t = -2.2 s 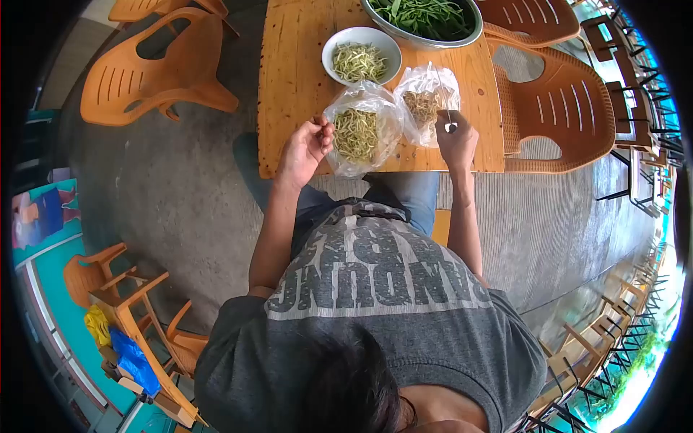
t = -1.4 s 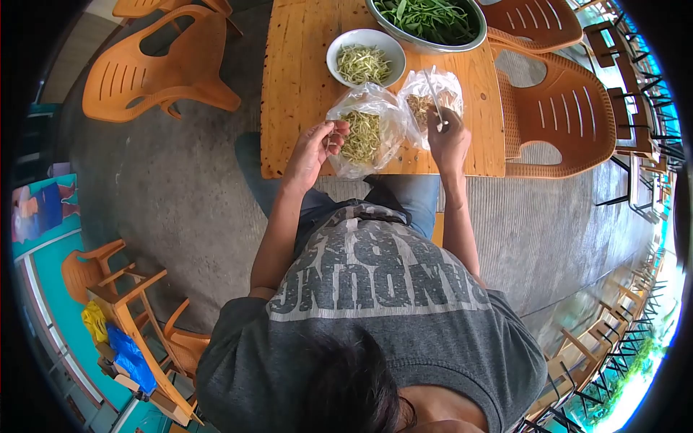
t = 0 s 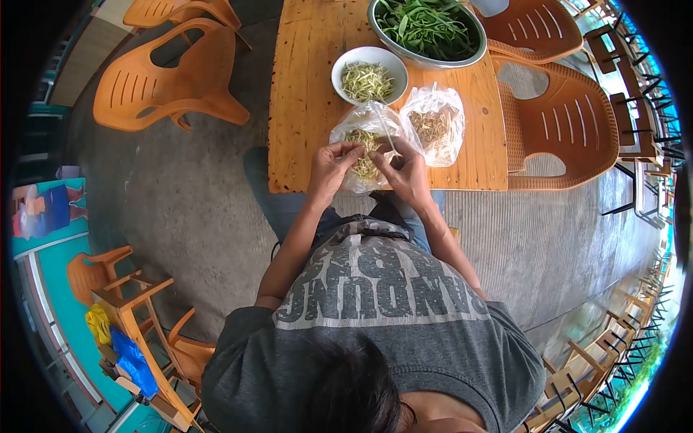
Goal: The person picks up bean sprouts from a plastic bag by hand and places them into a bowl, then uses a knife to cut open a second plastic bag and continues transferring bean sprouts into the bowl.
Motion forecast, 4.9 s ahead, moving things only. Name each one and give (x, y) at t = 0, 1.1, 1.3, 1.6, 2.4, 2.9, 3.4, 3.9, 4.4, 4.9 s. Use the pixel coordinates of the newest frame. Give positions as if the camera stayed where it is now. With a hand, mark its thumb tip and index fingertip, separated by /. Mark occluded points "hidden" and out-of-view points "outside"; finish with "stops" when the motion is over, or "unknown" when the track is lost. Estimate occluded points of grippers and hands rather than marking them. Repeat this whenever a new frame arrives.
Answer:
black-handled kitchen knife: (393, 149) (380, 159) (388, 157) (446, 137) (452, 143) (378, 131) (387, 141) (387, 144) (402, 144) (408, 148)
small bunch of bean sprouts: (352, 155) (362, 157) (359, 160) (336, 154) (348, 147) (342, 147) (347, 152) stops
left hand: (362, 151)/(363, 149) (367, 155)/(367, 154) (370, 156)/(372, 154) (338, 143)/(340, 142) (350, 135)/(360, 124) (343, 137)/(356, 137) (362, 148)/(363, 146) (361, 149)/(363, 149) (358, 146)/(361, 147) (365, 153)/(366, 144)
right hand: (376, 154)/(380, 145) (382, 165)/(378, 153) (391, 157)/(386, 147) (450, 138)/(453, 121) (445, 143)/(445, 140) (370, 136)/(376, 132) (371, 154)/(373, 149) (374, 153)/(375, 147) (385, 148)/(382, 151) (389, 152)/(386, 151)

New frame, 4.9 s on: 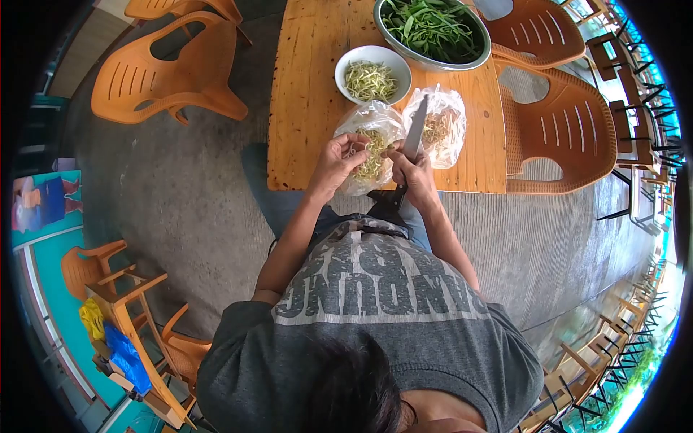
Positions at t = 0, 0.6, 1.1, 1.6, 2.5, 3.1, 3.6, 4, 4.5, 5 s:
black-handled kitchen knife: (410, 149) (397, 171) (398, 168) (395, 165) (437, 149) (434, 147) (436, 148) (435, 145) (460, 142) (454, 141)
small bunch of bean sprouts: (354, 149) (365, 157) (365, 154) (383, 155) (422, 141) (420, 138) (420, 138) (422, 138) (407, 123) (355, 76)
left hand: (367, 153)/(368, 144) (368, 150)/(370, 139) (370, 148)/(368, 141) (384, 153)/(384, 146) (426, 145)/(425, 140) (422, 145)/(425, 138) (420, 145)/(424, 139) (427, 146)/(425, 141) (418, 121)/(420, 117) (360, 66)/(367, 63)
right hand: (391, 152)/(389, 151) (381, 168)/(383, 160) (384, 168)/(391, 144) (400, 165)/(393, 147) (444, 156)/(441, 143) (439, 154)/(438, 141) (440, 154)/(443, 138) (440, 151)/(438, 140) (468, 140)/(461, 124) (446, 143)/(443, 136)

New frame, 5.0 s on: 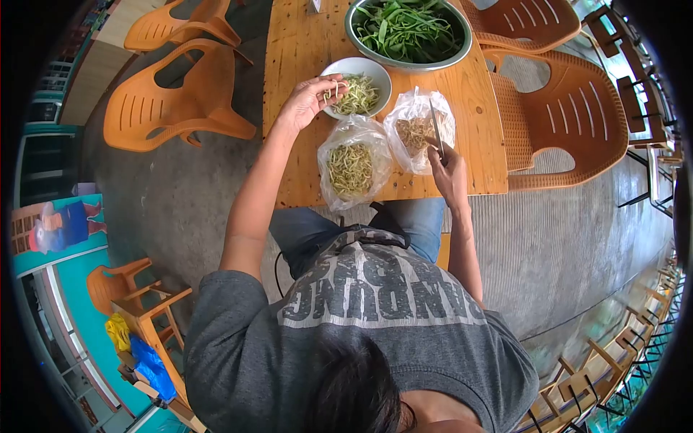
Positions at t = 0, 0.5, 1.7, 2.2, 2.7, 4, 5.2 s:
black-handled kitchen knife: (440, 144) (441, 144) (387, 173) (403, 155) (423, 156) (356, 163) (380, 163)
small bunch of bean sprouts: (329, 93) (345, 91) hidden hidden hidden hidden hidden
small bunch of bean sprouts: hidden hidden (354, 177) (387, 161) (411, 156) (310, 177) (339, 176)
left hand: (333, 82)/(340, 78) (333, 62)/(359, 68) (347, 171)/(355, 167) (388, 166)/(391, 157) (408, 162)/(413, 153) (320, 177)/(322, 178) (349, 170)/(354, 167)
right hand: (430, 148)/(429, 141) (428, 152)/(430, 153) (359, 182)/(360, 179) (413, 158)/(400, 147) (430, 160)/(419, 150) (353, 173)/(359, 162) (359, 168)/(358, 175)

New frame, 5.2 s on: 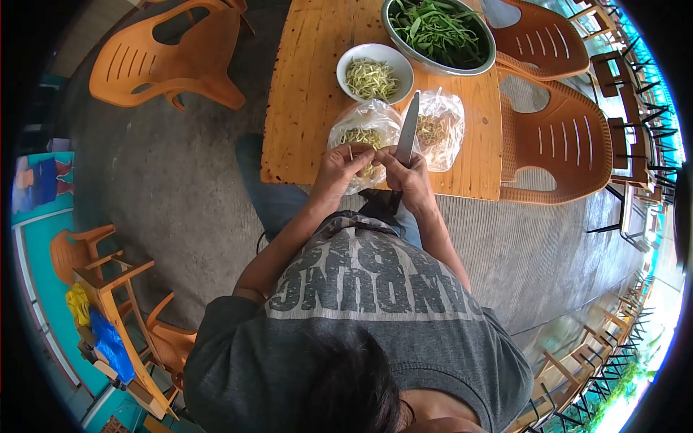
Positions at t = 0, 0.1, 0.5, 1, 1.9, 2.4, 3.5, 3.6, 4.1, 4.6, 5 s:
black-handled kitchen knife: (404, 152) (404, 152) (415, 151) (415, 155) (435, 154) (436, 157) (444, 160) (443, 158) (443, 151) (455, 138) (379, 150)
small bunch of bean sprouts: (358, 157) (359, 156) (366, 154) (374, 160) (398, 157) (408, 163) (432, 157) (430, 156) (403, 151) (332, 89) (317, 124)
left hand: (370, 153)/(373, 151) (371, 153)/(373, 149) (377, 156)/(377, 154) (383, 163)/(384, 160) (401, 157)/(400, 158) (417, 166)/(415, 167) (437, 154)/(436, 154) (433, 155)/(433, 155) (417, 154)/(416, 156) (333, 85)/(343, 75) (311, 104)/(317, 110)
right hand: (383, 152)/(379, 159) (383, 154)/(378, 161) (389, 156)/(389, 154) (395, 163)/(394, 163) (416, 155)/(411, 154) (420, 167)/(419, 167) (452, 167)/(441, 154) (450, 167)/(441, 155) (452, 152)/(440, 145) (444, 141)/(447, 138) (369, 156)/(375, 145)

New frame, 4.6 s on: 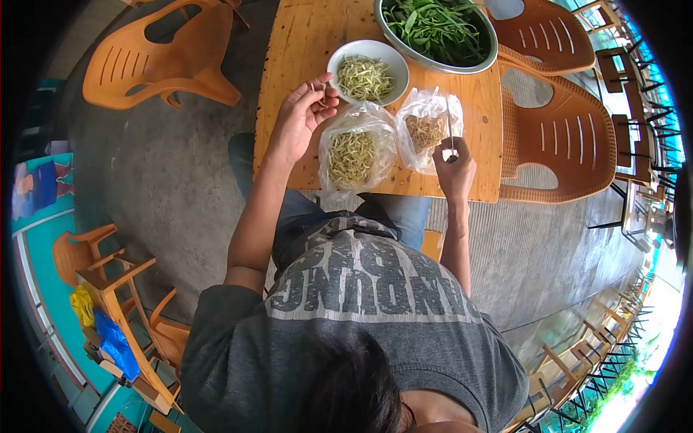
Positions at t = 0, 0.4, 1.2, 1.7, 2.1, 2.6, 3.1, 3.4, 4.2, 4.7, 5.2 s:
black-handled kitchen knife: (452, 141) (371, 155) (400, 168) (386, 176) (406, 170) (416, 169) (444, 154) (447, 151) (388, 159) stops
small bunch of bean sprouts: (319, 94) (304, 132) (359, 170) (365, 171) (386, 164) (401, 159) (387, 153) (319, 140) (338, 165) (350, 160) (357, 163)
left hand: (320, 91)/(331, 78) (297, 111)/(305, 117) (359, 161)/(367, 163) (362, 163)/(370, 164) (390, 163)/(395, 160) (406, 161)/(406, 160) (390, 150)/(401, 146) (314, 125)/(324, 123) (343, 158)/(352, 159) (359, 152)/(361, 156) (365, 157)/(368, 161)
right hand: (440, 145)/(444, 141) (361, 162)/(367, 150) (373, 172)/(376, 169) (373, 181)/(376, 171) (417, 171)/(400, 154) (422, 172)/(413, 154) (436, 158)/(438, 154) (442, 152)/(443, 146) (376, 163)/(381, 164) (371, 164)/(370, 164) (372, 165)/(373, 170)

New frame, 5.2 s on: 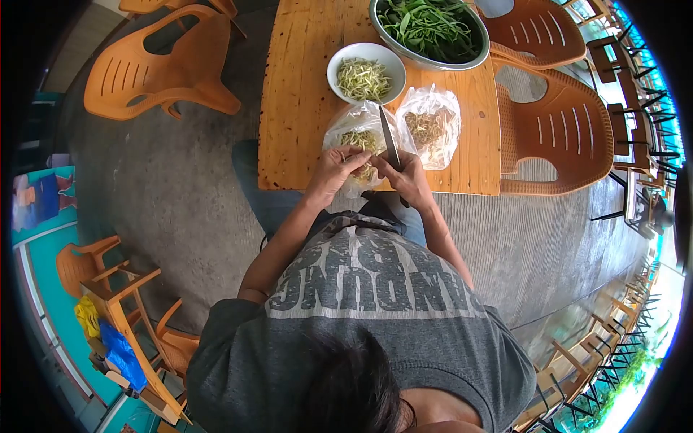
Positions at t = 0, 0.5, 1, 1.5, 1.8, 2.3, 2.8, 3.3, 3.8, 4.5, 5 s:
black-handled kitchen knife: (393, 155) (392, 157) (393, 153) (404, 153) (407, 152) (451, 141) (433, 150) (470, 153) (446, 150) (432, 145) (446, 138)
small bunch of bean sprouts: (361, 160) (359, 160) (375, 158) (380, 156) (389, 157) (390, 159) (405, 161) (400, 161) (415, 151) (418, 142) (395, 113)
left hand: (368, 154)/(371, 157) (365, 150)/(369, 156) (377, 149)/(380, 157) (388, 151)/(390, 158) (396, 152)/(397, 159) (398, 143)/(402, 147) (410, 159)/(413, 162) (407, 151)/(414, 153) (418, 139)/(420, 141) (419, 143)/(422, 140) (402, 102)/(409, 103)
right hand: (375, 161)/(376, 166) (398, 151)/(385, 144) (402, 154)/(388, 146) (413, 155)/(400, 147) (417, 154)/(405, 148) (448, 146)/(449, 127) (420, 154)/(412, 151) (452, 144)/(450, 147) (423, 155)/(427, 155) (439, 150)/(429, 138) (441, 139)/(439, 136)

